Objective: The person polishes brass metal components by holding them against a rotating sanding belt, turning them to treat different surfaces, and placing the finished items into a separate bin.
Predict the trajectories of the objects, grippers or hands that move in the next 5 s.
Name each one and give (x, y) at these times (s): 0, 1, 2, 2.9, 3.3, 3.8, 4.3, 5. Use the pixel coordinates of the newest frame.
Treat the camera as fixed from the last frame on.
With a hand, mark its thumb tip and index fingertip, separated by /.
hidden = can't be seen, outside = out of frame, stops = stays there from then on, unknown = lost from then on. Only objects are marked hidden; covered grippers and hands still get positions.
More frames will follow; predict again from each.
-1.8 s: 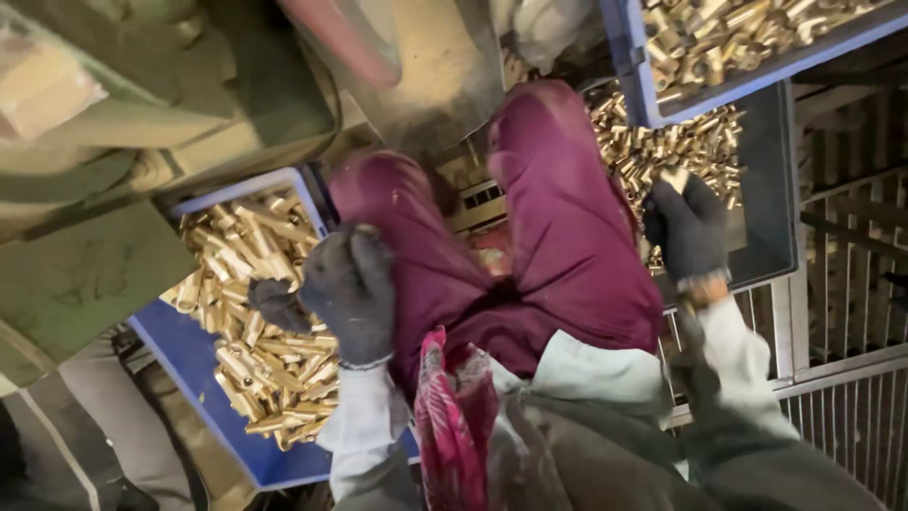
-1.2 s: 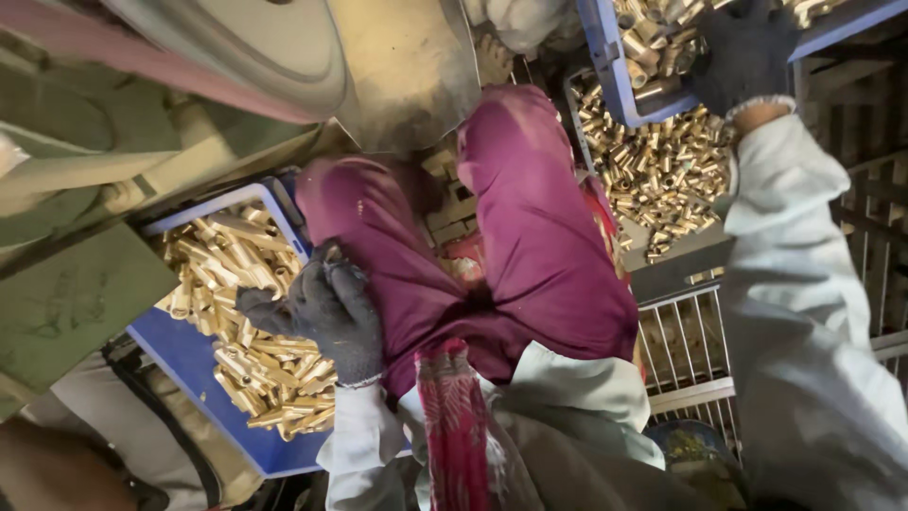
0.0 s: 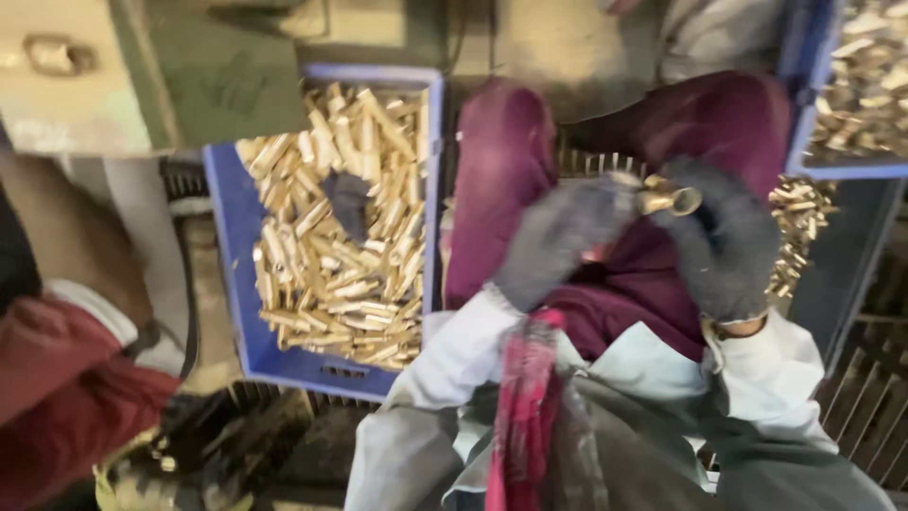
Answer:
brass tee fitting: (667, 199) (638, 62) (646, 70) (654, 67) (663, 67) (648, 70) (658, 142) (645, 96)
small grey rag: (620, 192) (614, 100) (625, 87) (631, 95) (640, 99) (640, 100) (625, 169) (614, 139)
left hand: (588, 206)/(603, 187) (599, 70)/(615, 62) (607, 59)/(617, 81) (608, 65)/(630, 69) (621, 61)/(629, 81) (615, 67)/(632, 74) (614, 142)/(623, 130) (591, 115)/(610, 113)
right hand: (664, 204)/(685, 174) (648, 69)/(651, 53) (631, 95)/(654, 54) (642, 72)/(652, 53) (640, 72)/(656, 50) (628, 80)/(642, 55) (663, 149)/(666, 96) (636, 126)/(663, 52)

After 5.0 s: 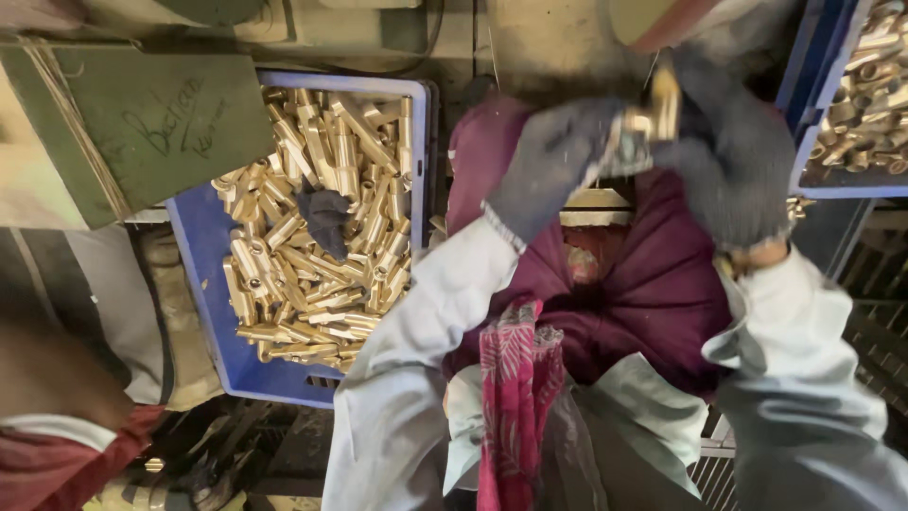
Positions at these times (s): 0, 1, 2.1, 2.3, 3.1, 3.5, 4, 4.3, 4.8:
brass tee fitting: (658, 108) (772, 185) hidden hidden hidden hidden hidden hidden hidden
brass tee fitting: hidden hidden hidden hidden (623, 161) (614, 146) (621, 67) (609, 61) (628, 79)
small grey rag: (621, 149) (556, 156) hidden hidden (582, 178) (588, 169) (604, 104) (602, 95) (605, 90)
left hand: (598, 123)/(616, 118) (526, 145)/(541, 141) unknown
right hand: (651, 148)/(683, 64) (769, 191)/(752, 173) (827, 85)/(865, 70) (827, 79)/(868, 63) (623, 171)/(632, 128) (627, 144)/(627, 107) (639, 72)/(636, 47) (632, 72)/(631, 66) (612, 63)/(620, 60)

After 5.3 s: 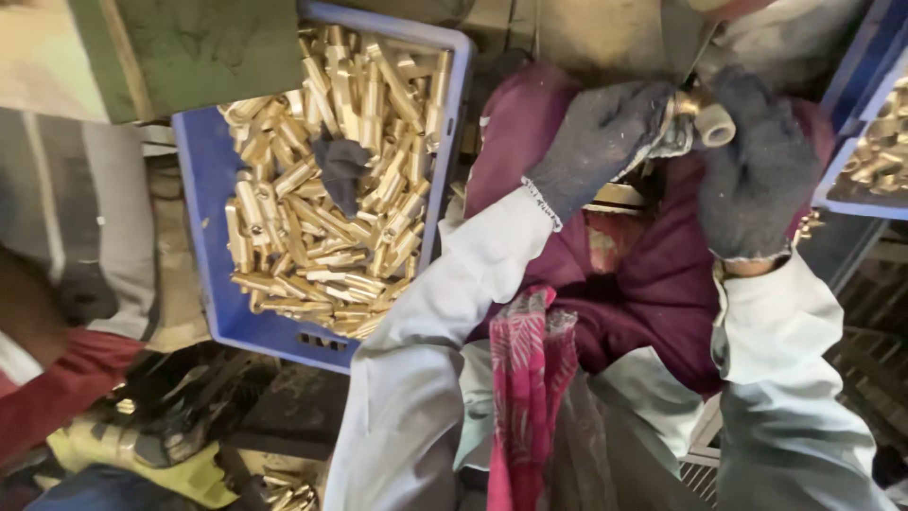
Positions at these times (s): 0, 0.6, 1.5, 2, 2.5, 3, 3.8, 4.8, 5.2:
brass tee fitting: (705, 118) (707, 88) (684, 110) (738, 200) hidden hidden hidden hidden hidden
brass tee fitting: hidden hidden hidden hidden hidden hidden outside (701, 135) (708, 87)
small grey rag: (672, 135) (681, 123) (654, 139) (686, 226) hidden hidden hidden (666, 152) (674, 121)
left hand: (646, 104)/(663, 101) (664, 78)/(673, 71) (637, 104)/(651, 105) (683, 177)/(687, 193) (523, 148)/(535, 149) (512, 145)/(498, 133) (511, 144)/(507, 122) (650, 125)/(667, 126) (658, 85)/(668, 91)
right hand: (707, 124)/(719, 85) (714, 97)/(717, 85) (709, 124)/(696, 104) (739, 208)/(739, 173) (788, 229)/(772, 216) (853, 139)/(888, 122) outside (721, 142)/(732, 105) (716, 93)/(722, 77)

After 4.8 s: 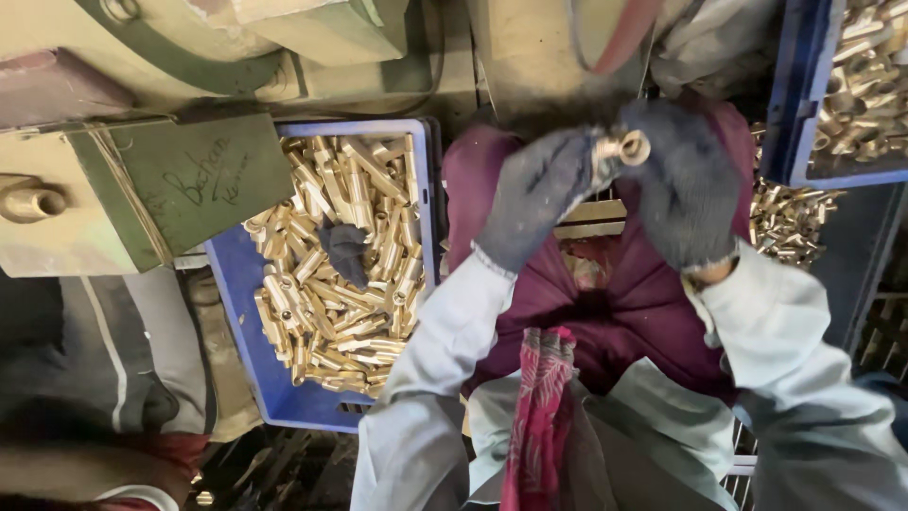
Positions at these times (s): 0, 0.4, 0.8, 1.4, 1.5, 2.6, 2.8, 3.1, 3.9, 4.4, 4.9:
brass tee fitting: (624, 148) (622, 104) (616, 102) (629, 103) (624, 105) (633, 101) (633, 109) (635, 109) (630, 135) (625, 107) (629, 118)
small grey rag: (602, 166) (607, 136) (612, 129) (610, 113) (605, 112) (621, 135) (627, 135) (624, 125) (612, 169) (625, 137) (607, 134)
left hand: (579, 147)/(598, 142) (583, 107)/(596, 110) (586, 104)/(600, 104) (585, 91)/(595, 110) (583, 89)/(596, 97) (600, 97)/(614, 106) (603, 104)/(614, 95) (595, 97)/(611, 94) (595, 136)/(610, 142) (601, 125)/(601, 101) (596, 122)/(606, 111)
right hand: (637, 153)/(639, 119) (622, 112)/(627, 95) (638, 97)/(647, 114) (608, 137)/(611, 98) (615, 137)/(617, 103) (626, 110)/(641, 99) (645, 105)/(647, 107) (628, 116)/(634, 106) (627, 174)/(634, 109) (655, 102)/(650, 109) (643, 163)/(651, 137)

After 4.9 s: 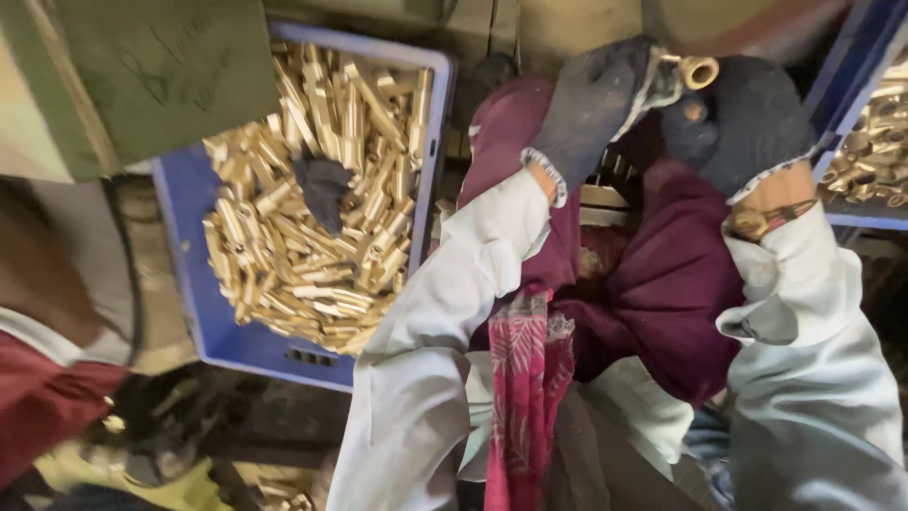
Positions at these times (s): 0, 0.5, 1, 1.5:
brass tee fitting: (691, 70) (771, 173) hidden hidden
small grey rag: (658, 85) (565, 136) hidden hidden
left hand: (651, 69)/(662, 57) (551, 124)/(559, 115) (502, 103)/(494, 101) (517, 93)/(505, 84)
right hand: (698, 125)/(712, 95) (767, 189)/(740, 193) (852, 108)/(856, 98) (831, 51)/(847, 43)

